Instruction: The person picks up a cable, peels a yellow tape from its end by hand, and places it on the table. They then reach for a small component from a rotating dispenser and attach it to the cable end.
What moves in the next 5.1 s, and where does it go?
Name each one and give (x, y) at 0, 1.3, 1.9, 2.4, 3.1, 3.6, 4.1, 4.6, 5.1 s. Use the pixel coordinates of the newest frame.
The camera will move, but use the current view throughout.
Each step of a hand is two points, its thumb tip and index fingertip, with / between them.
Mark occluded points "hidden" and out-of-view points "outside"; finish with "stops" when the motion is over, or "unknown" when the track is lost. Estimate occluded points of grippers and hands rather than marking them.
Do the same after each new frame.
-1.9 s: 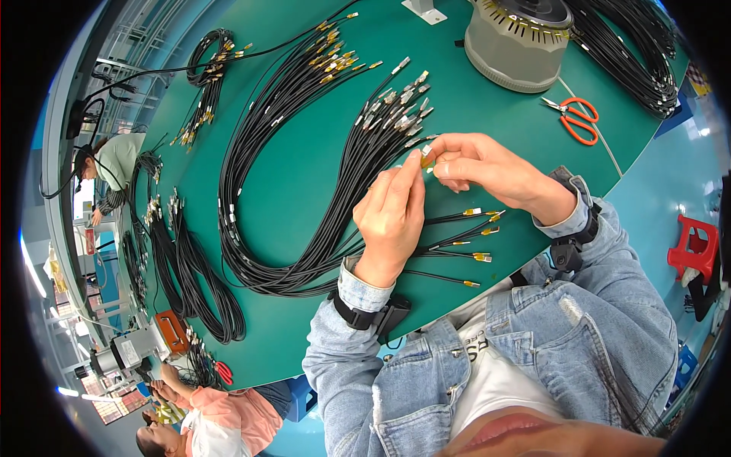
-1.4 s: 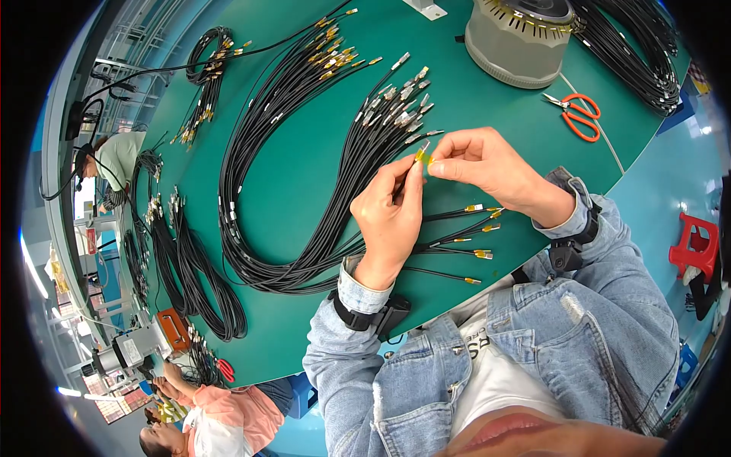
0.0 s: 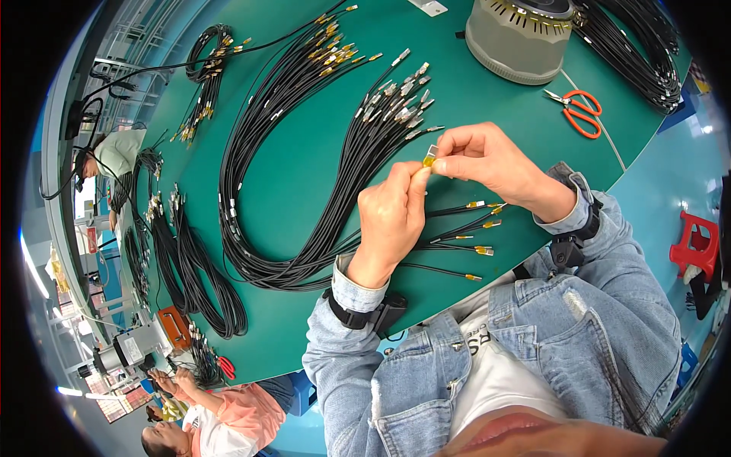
black cable with metal connector: (427, 165) (430, 172) (435, 183) (464, 213) stops
piece of yellow tape: (429, 161) (432, 167) (441, 178) (475, 210) stops
piece of yellow tape: hidden hidden hidden hidden hidden hidden (484, 79) (460, 122) (463, 119)
left hand: (426, 170)/(420, 173) (423, 175)/(436, 202) (435, 194)/(437, 203) (436, 179)/(430, 169) (420, 168)/(417, 163) (396, 160)/(391, 151) (390, 155)/(385, 148) (373, 167)/(364, 153) (363, 177)/(354, 174)
right hand: (439, 165)/(439, 169) (437, 174)/(439, 171) (448, 177)/(443, 171) outside outside outside (501, 82)/(484, 82) (471, 126)/(463, 126) (476, 120)/(468, 122)

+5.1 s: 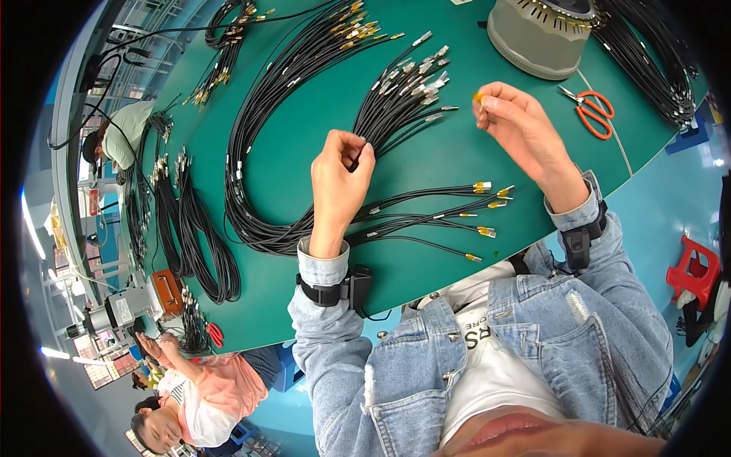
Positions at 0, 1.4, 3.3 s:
black cable with metal connector: (356, 158) (428, 125) (430, 126)
piece of yellow tape: (477, 98) (432, 121) (432, 123)
left hand: (373, 147)/(364, 143) (427, 133)/(429, 121) (432, 137)/(433, 121)
right hand: (489, 100)/(482, 102) (438, 128)/(441, 125) (442, 130)/(444, 130)

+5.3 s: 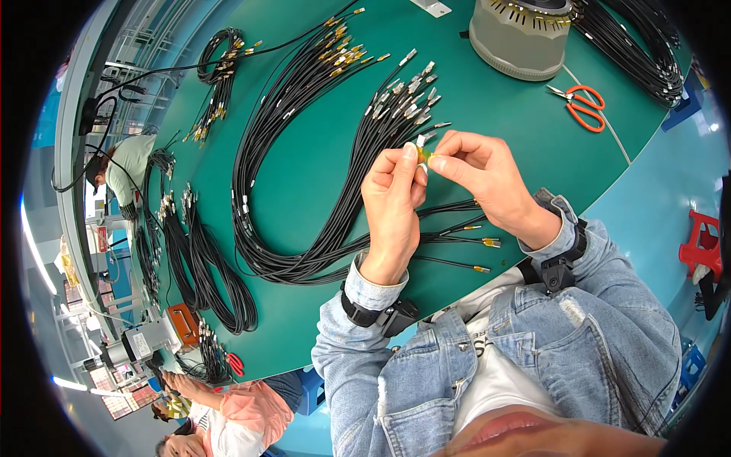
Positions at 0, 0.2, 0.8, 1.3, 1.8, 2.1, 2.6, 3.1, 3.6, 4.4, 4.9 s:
black cable with metal connector: (419, 155) (417, 156) (422, 152) (426, 154) (425, 155) (427, 156) (432, 164) (436, 157) (444, 163) (459, 171) (459, 171)
piece of yellow tape: (425, 155) (424, 156) (427, 148) (429, 150) (426, 152) (429, 153) (434, 161) (439, 151) (446, 161) (465, 164) (465, 164)
right hand: (437, 163)/(436, 169) (438, 162)/(436, 170) (441, 156)/(439, 163) (440, 161)/(436, 164) (439, 159)/(435, 165) (439, 160)/(436, 166) (438, 159)/(435, 162) (446, 146)/(435, 147) (449, 152)/(442, 158) outside outside

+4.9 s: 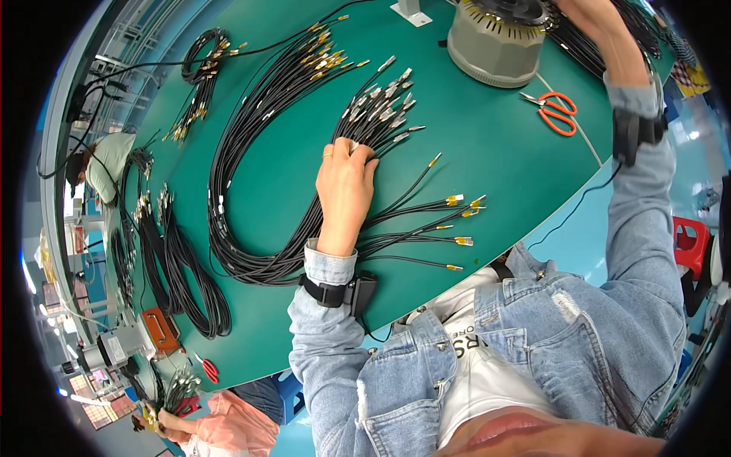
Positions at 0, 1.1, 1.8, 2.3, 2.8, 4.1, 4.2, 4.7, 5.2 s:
black cable with metal connector: hidden (383, 169) (383, 169) (387, 171) (383, 171) (379, 166) (367, 164) (379, 168) (378, 169)
piece of yellow tape: hidden (387, 166) (384, 166) (388, 167) (389, 165) (385, 166) (372, 163) (384, 165) (383, 166)
left hand: (370, 163)/(364, 157) (384, 177)/(384, 165) (385, 179)/(383, 165) (389, 181)/(387, 166) (383, 177)/(378, 161) (376, 176)/(374, 159) (369, 175)/(364, 158) (378, 174)/(374, 162) (376, 174)/(374, 176)
right hand: outside (397, 170)/(395, 172) (393, 171)/(392, 173) (393, 170)/(394, 174) (397, 166)/(394, 172) (398, 170)/(389, 174) stops

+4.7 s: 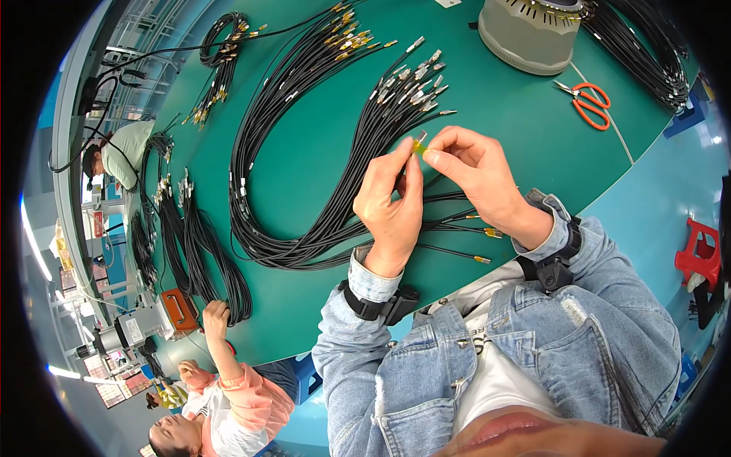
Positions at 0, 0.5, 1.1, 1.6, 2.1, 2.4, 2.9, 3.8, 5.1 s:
black cable with metal connector: (415, 151) (413, 152) (415, 153) (417, 156) (417, 158) (415, 155) (409, 156) (463, 154) (463, 154)
piece of yellow tape: (419, 147) (418, 148) (420, 149) (419, 151) (419, 153) (418, 151) (412, 151) (469, 147) (469, 147)
left hand: (414, 157)/(410, 144) (411, 157)/(409, 159) (404, 157)/(412, 166) (417, 162)/(417, 163) (416, 162)/(422, 166) (410, 161)/(424, 173) (409, 164)/(421, 177) (408, 156)/(404, 152) (464, 111)/(459, 110)
right hand: (432, 156)/(430, 157) (431, 156)/(426, 158) (430, 154)/(427, 157) (433, 154)/(428, 155) (430, 157)/(426, 157) (430, 151)/(425, 149) (438, 148)/(426, 146) outside (500, 77)/(495, 93)

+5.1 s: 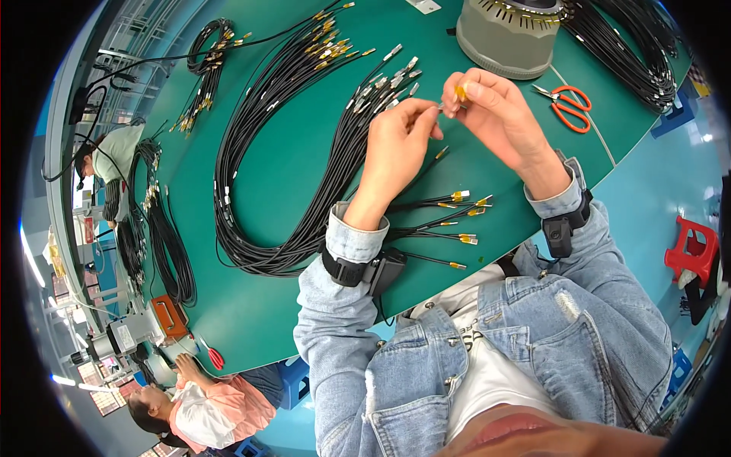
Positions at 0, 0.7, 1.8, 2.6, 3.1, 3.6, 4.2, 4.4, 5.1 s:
black cable with metal connector: (439, 110) (424, 130) (422, 129) (426, 133) (418, 129) stops
piece of yellow tape: (460, 93) (427, 127) (423, 125) (427, 131) (420, 123) stops
left hand: (438, 119)/(434, 117) (425, 139)/(424, 134) (424, 138)/(422, 135) (426, 138)/(423, 135) (417, 142)/(409, 123) (414, 141)/(411, 124) (418, 141)/(417, 137) (422, 142)/(418, 142) (413, 142)/(412, 147)
right hand: (470, 84)/(467, 100) (437, 133)/(439, 135) (435, 131)/(434, 135) (432, 129)/(432, 134) (435, 129)/(432, 132) (436, 130)/(431, 134) (431, 131)/(426, 132) (431, 130)/(426, 133) (430, 136)/(426, 135)

